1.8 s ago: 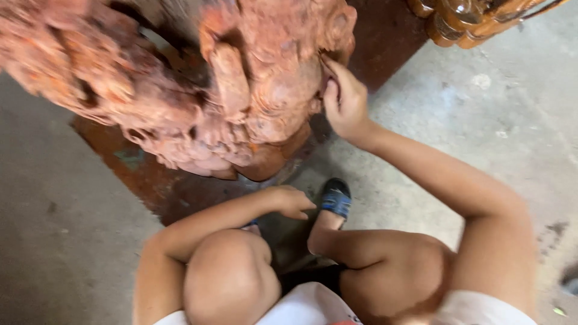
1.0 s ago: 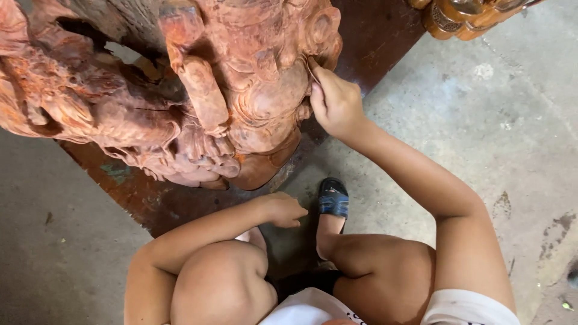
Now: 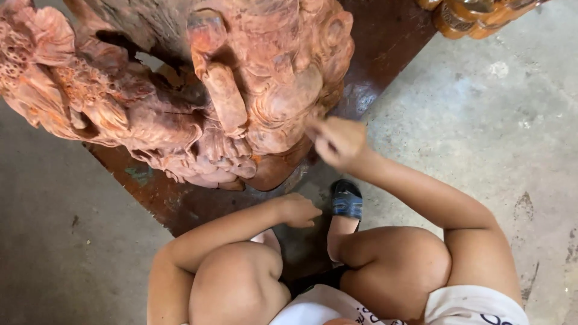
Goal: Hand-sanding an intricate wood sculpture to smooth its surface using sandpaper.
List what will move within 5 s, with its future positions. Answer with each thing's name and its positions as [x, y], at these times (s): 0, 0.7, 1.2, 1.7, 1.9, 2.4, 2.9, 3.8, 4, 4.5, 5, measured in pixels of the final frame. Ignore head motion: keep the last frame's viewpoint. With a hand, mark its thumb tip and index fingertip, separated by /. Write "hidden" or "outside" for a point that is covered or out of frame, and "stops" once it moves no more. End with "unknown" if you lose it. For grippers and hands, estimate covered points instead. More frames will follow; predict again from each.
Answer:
small folded piece of brown sandpaper: [313, 126] [290, 164] [286, 200] [285, 181] [288, 123] [264, 123] [262, 118] [248, 116] [246, 113] [244, 104] [245, 108]
left hand: [315, 226]/[318, 214] [316, 223]/[311, 217] [315, 224]/[306, 218] [316, 221]/[303, 217] [316, 222]/[309, 216] [315, 222]/[308, 217] [313, 219]/[302, 216] [312, 220]/[310, 214] stops
right hand: [320, 134]/[310, 120] [294, 168]/[288, 160] [291, 194]/[285, 196] [292, 182]/[292, 181] [277, 133]/[286, 127] [256, 123]/[273, 125] [259, 121]/[276, 129] [253, 114]/[269, 128] [248, 105]/[260, 119] [252, 109]/[265, 122] [254, 114]/[266, 124]

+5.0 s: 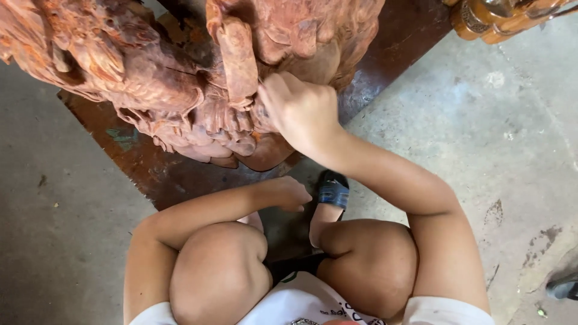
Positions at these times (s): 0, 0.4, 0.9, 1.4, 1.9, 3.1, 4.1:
small folded piece of brown sandpaper: [261, 82] [263, 89] [271, 90] [261, 87] [268, 90] [266, 95] [299, 132]
right hand: [270, 90]/[282, 103] [270, 90]/[281, 107] [271, 92]/[287, 102] [264, 91]/[280, 103] [265, 95]/[284, 106] [282, 99]/[287, 112] [303, 130]/[298, 122]

